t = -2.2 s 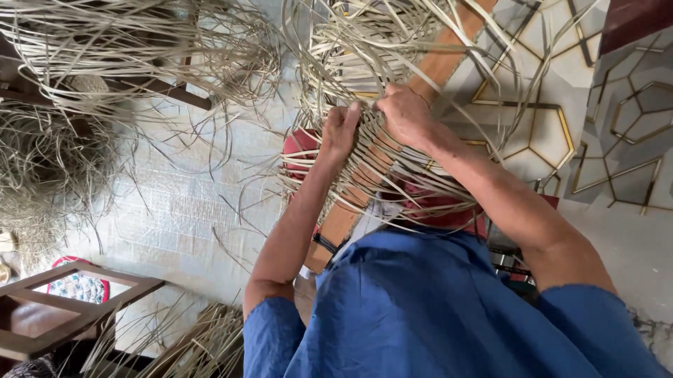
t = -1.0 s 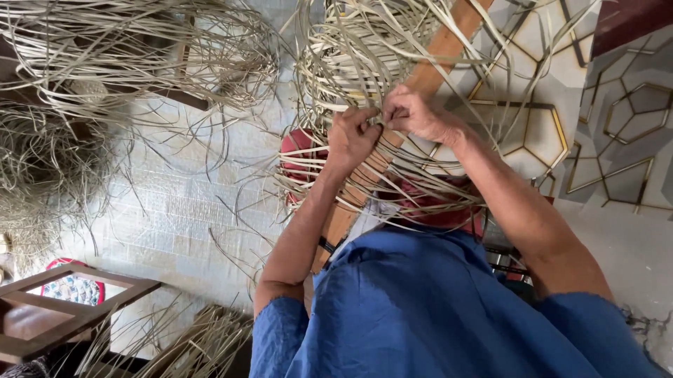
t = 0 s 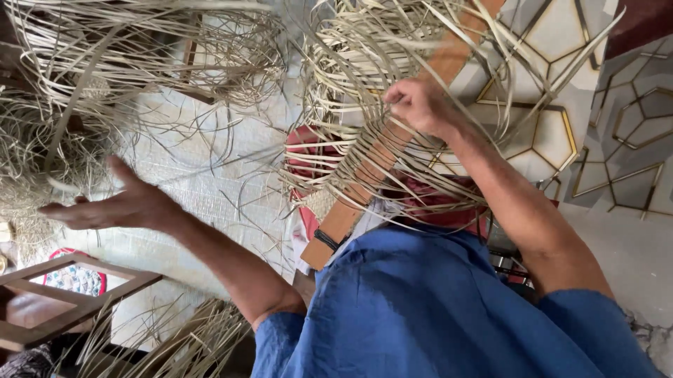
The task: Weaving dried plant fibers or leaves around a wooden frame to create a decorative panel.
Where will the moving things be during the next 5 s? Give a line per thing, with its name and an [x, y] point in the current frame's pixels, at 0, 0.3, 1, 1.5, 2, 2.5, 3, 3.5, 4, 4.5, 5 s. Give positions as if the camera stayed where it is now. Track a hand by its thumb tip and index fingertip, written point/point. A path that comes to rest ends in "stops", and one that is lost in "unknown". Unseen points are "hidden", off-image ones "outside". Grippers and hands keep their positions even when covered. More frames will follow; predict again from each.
left hand: [109, 156]/[55, 203] [361, 116]/[347, 115] [353, 124]/[358, 126] [353, 122]/[358, 127] [355, 129]/[355, 129] [357, 124]/[365, 123] [366, 123]/[359, 128] [364, 122]/[365, 125] [363, 124]/[358, 129] [366, 118]/[364, 127] [369, 119]/[358, 128]
right hand: [390, 104]/[386, 106] [367, 88]/[374, 100] [354, 100]/[367, 95] [351, 97]/[371, 93] [373, 58]/[387, 41] [363, 89]/[375, 93] [358, 116]/[367, 124] [371, 130]/[370, 138] [375, 90]/[370, 93] [369, 136]/[376, 135] [377, 134]/[386, 130]

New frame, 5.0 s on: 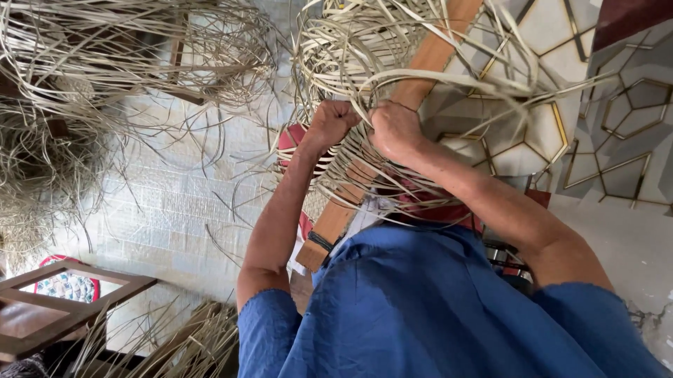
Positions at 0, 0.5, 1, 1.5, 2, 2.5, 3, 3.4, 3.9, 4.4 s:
left hand: [361, 117]/[349, 126] [363, 117]/[353, 126] [361, 118]/[362, 116] [362, 114]/[350, 126] [366, 113]/[346, 123] [367, 115]/[347, 121] [363, 118]/[358, 124] stops
right hand: [369, 132]/[378, 128] [368, 118]/[371, 117] [377, 108]/[372, 105] [368, 104]/[378, 105] [376, 133]/[387, 126] [373, 127]/[373, 129] [372, 95]/[370, 92] [364, 87]/[371, 86] [370, 125]/[392, 134] [418, 102]/[422, 106]

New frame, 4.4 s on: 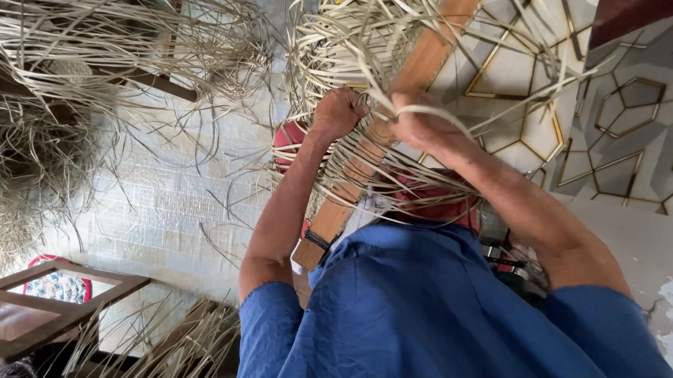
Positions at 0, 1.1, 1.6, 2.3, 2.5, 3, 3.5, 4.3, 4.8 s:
left hand: [367, 112]/[357, 116] [364, 110]/[366, 111] [368, 107]/[362, 114] [377, 103]/[364, 111] [377, 103]/[363, 113] [375, 107]/[367, 112] [376, 107]/[363, 106] [373, 99]/[369, 99] outside/[257, 9]
right hand: [417, 100]/[420, 104] [379, 88]/[379, 90] [386, 95]/[383, 92] [469, 79]/[472, 79] [550, 67]/[604, 72] [400, 131]/[416, 136] [480, 154]/[490, 157] [394, 151]/[404, 138] [395, 155]/[407, 159]

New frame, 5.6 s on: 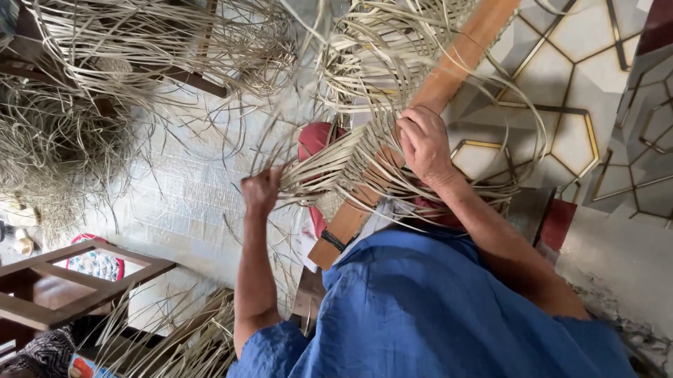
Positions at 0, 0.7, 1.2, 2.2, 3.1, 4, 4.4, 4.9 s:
woven fiber panel on wooden frame: [391, 123] [396, 122] [403, 122] [396, 121] [397, 127] [388, 133] [386, 146] [391, 186]
left hand: [281, 168]/[275, 185] [379, 107]/[373, 133] [391, 34]/[398, 63] [393, 117]/[378, 128] [374, 112]/[377, 112] [395, 192]/[373, 156] [383, 209]/[375, 171] [390, 250]/[388, 207]
right hand: [400, 127]/[396, 120] [401, 126]/[406, 120] [406, 127]/[407, 120] [398, 103]/[398, 110] [396, 119]/[398, 110] [418, 66]/[494, 37] [419, 86]/[476, 59] [427, 133]/[476, 107]

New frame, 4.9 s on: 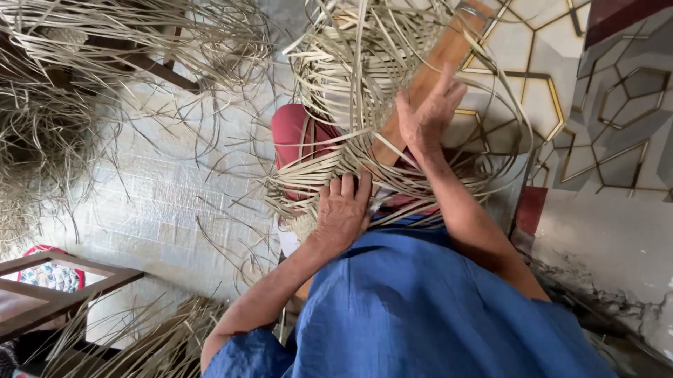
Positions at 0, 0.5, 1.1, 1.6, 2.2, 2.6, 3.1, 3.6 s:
left hand: [369, 215]/[365, 166] [362, 127]/[345, 138] [350, 135]/[347, 137] [345, 131]/[348, 131] [344, 129]/[344, 136] [349, 131]/[349, 134] [350, 134]/[347, 134] [346, 131]/[337, 134]
right hand: [401, 91]/[448, 60] [406, 87]/[454, 60] [399, 87]/[456, 57] [378, 103]/[372, 97] [353, 147]/[356, 152] [362, 135]/[358, 138] [361, 138]/[363, 137] [358, 97]/[365, 105]

